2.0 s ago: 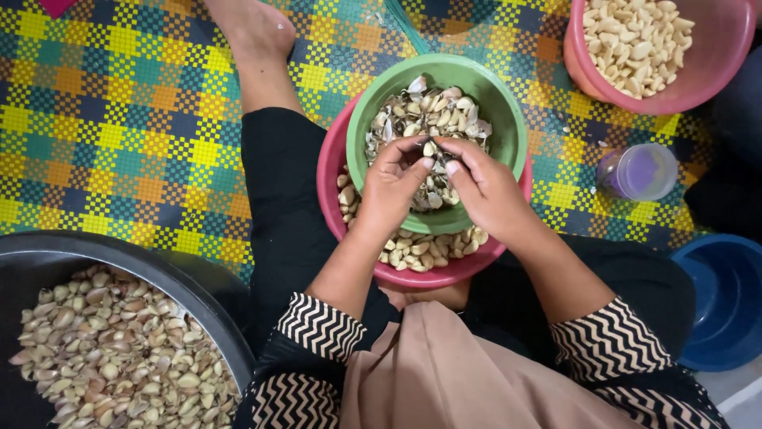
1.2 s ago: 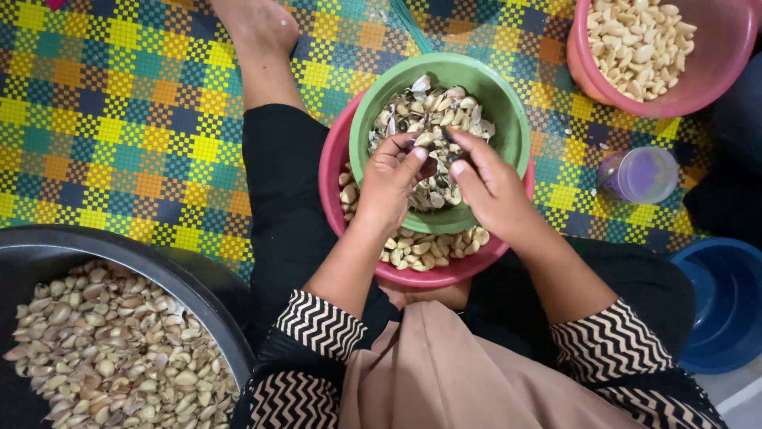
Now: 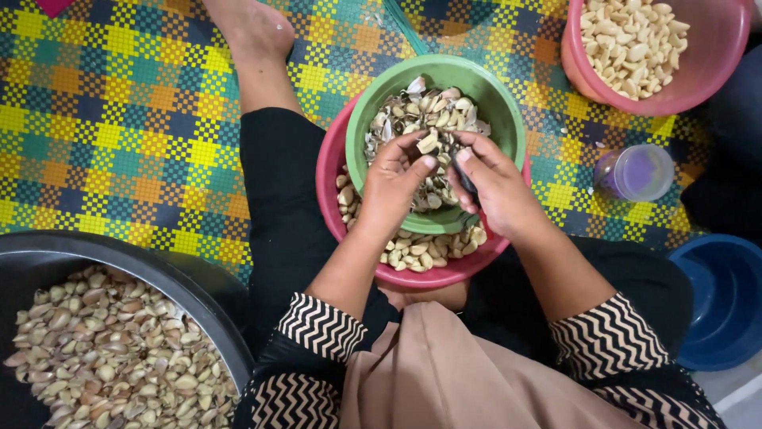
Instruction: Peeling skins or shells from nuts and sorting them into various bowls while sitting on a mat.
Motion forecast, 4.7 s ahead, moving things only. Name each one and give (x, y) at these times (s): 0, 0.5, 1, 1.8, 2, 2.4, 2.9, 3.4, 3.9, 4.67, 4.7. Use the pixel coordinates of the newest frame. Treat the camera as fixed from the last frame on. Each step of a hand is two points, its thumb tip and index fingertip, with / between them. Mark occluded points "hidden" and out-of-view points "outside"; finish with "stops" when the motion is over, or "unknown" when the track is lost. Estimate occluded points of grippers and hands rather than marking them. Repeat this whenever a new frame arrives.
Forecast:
small red and black peeling tool: (463, 174) (465, 149) (478, 145) (459, 153) (457, 151) (465, 155) (472, 147) (502, 135) (512, 135) (513, 150) (514, 150)
left hand: (432, 160)/(424, 133) (422, 165)/(422, 139) (415, 135)/(419, 125) (437, 159)/(427, 131) (439, 159)/(430, 135) (436, 157)/(431, 130) (417, 142)/(416, 115) (444, 222)/(469, 204) (441, 122)/(446, 107) (436, 148)/(440, 141) (438, 151)/(440, 140)
right hand: (463, 155)/(453, 136) (471, 159)/(465, 127) (477, 155)/(473, 143) (458, 168)/(451, 135) (454, 171)/(448, 137) (475, 160)/(461, 136) (480, 160)/(473, 128) (507, 140)/(498, 107) (520, 134)/(511, 101) (522, 130)/(504, 107) (521, 132)/(503, 108)

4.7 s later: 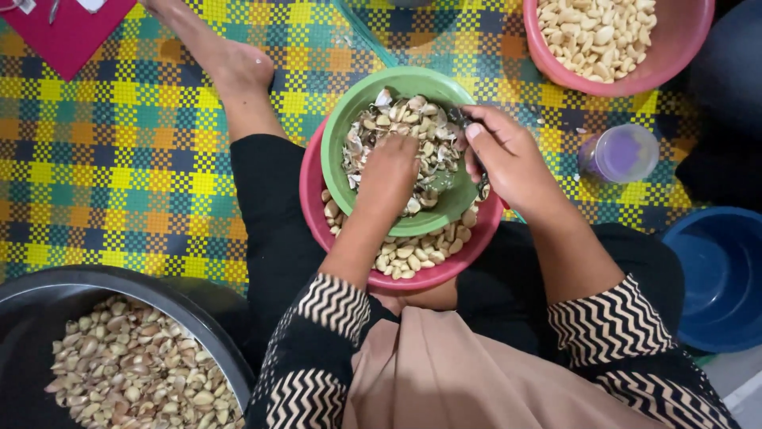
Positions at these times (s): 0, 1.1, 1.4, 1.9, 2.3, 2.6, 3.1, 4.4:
small red and black peeling tool: (474, 145) (420, 163) (430, 153) (418, 162) stops
left hand: (412, 156)/(413, 146) (404, 171)/(399, 149) (385, 164)/(387, 141) (402, 172)/(395, 151) (401, 171)/(397, 151) (401, 173)/(398, 154) (399, 174)/(397, 155) (388, 167)/(386, 145)
right hand: (476, 128)/(459, 108) (430, 162)/(415, 146) (439, 161)/(424, 142) (420, 181)/(409, 145) (421, 185)/(412, 151) (421, 187)/(412, 151) (422, 183)/(409, 153) (424, 182)/(408, 154)

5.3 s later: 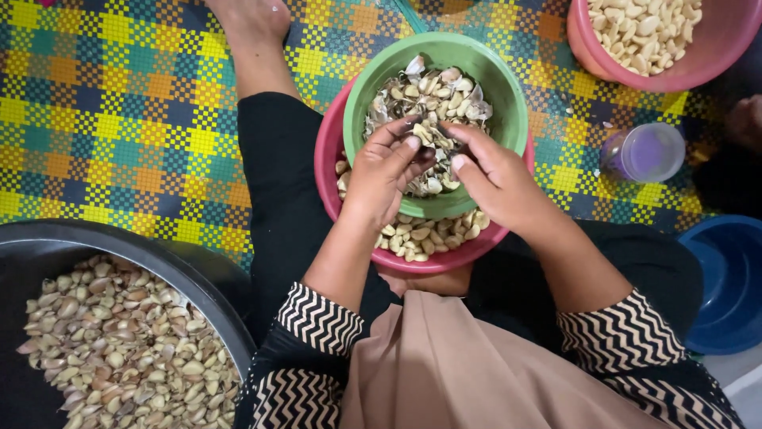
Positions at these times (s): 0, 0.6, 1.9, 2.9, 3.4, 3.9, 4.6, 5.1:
small red and black peeling tool: (454, 143) (440, 151) (478, 130) (444, 143) (444, 140) (465, 132) (470, 140) (456, 112)
left hand: (414, 143)/(414, 120) (416, 146)/(417, 128) (420, 153)/(420, 128) (427, 151)/(421, 133) (428, 153)/(423, 137) (433, 182)/(439, 164) (433, 100)/(439, 84) (399, 120)/(397, 99)
right hand: (457, 160)/(444, 123) (447, 169)/(436, 135) (489, 136)/(472, 104) (445, 162)/(441, 123) (455, 161)/(445, 123) (466, 147)/(466, 123) (477, 150)/(477, 141) (463, 128)/(450, 101)

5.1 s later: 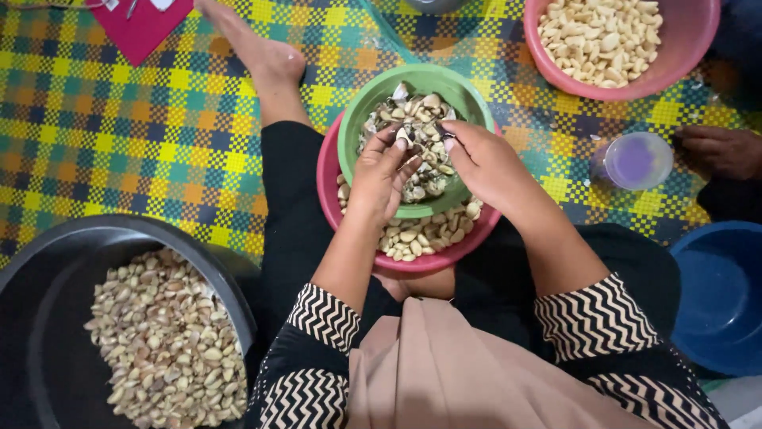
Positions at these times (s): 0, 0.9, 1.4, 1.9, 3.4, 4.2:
small red and black peeling tool: (445, 135) (434, 137) (414, 148) (434, 135) (421, 149) (422, 144)
left hand: (401, 145)/(399, 128) (395, 150)/(388, 129) (401, 147)/(387, 138) (392, 148)/(386, 133) (404, 152)/(396, 126) (408, 152)/(401, 127)
right hand: (451, 148)/(441, 126) (438, 152)/(427, 127) (416, 161)/(409, 132) (437, 143)/(424, 123) (428, 165)/(413, 136) (422, 161)/(413, 130)

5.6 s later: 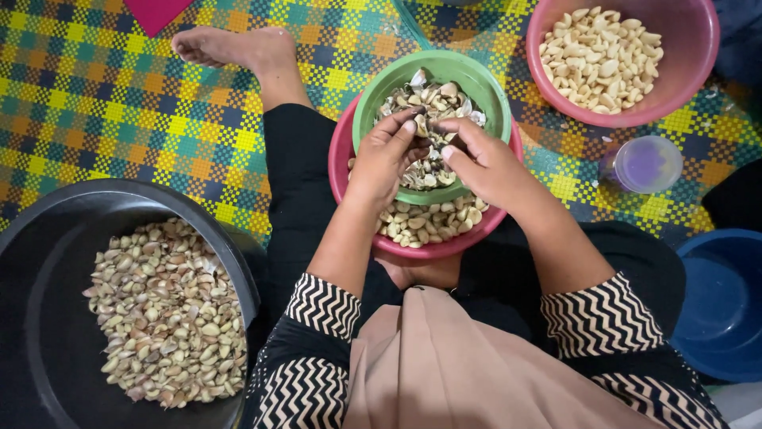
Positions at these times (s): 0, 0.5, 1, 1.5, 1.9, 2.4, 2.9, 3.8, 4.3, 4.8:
small red and black peeling tool: (445, 136) (441, 139) (441, 141) (452, 134) (451, 136) (446, 137) (445, 140) (471, 127) (462, 144) (465, 147)
left hand: (409, 126)/(417, 110) (415, 125)/(424, 117) (416, 129)/(425, 123) (433, 151)/(425, 115) (429, 147)/(426, 119) (417, 129)/(420, 111) (415, 128)/(426, 119) (437, 209)/(440, 190) (425, 149)/(444, 112) (430, 144)/(419, 98)
right hand: (449, 151)/(436, 125) (447, 162)/(436, 124) (449, 158)/(436, 128) (456, 148)/(442, 118) (454, 150)/(441, 120) (452, 152)/(439, 121) (449, 153)/(439, 125) (468, 142)/(470, 110) (458, 161)/(451, 119) (467, 159)/(464, 110)

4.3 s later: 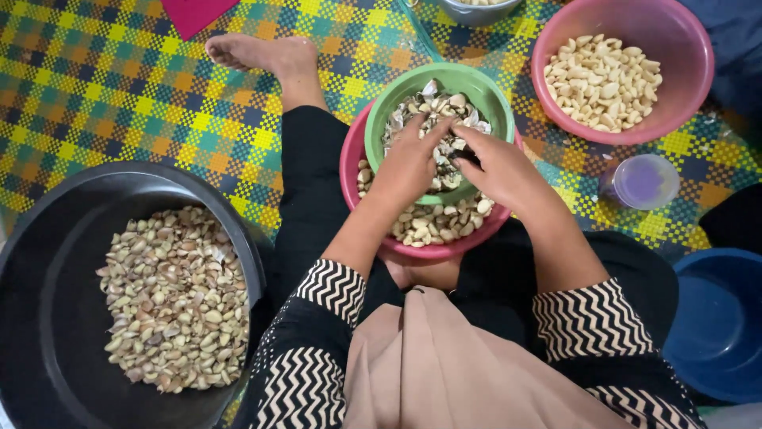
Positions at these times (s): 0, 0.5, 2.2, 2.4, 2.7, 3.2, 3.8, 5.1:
small red and black peeling tool: (462, 148) (465, 151) hidden hidden (562, 179) (465, 149) (444, 150) (499, 119)
left hand: (428, 154)/(446, 120) (433, 150)/(424, 108) (414, 130)/(421, 111) (417, 110)/(419, 106) (411, 122)/(416, 115) (425, 152)/(418, 133) (436, 158)/(430, 137) (437, 197)/(448, 172)

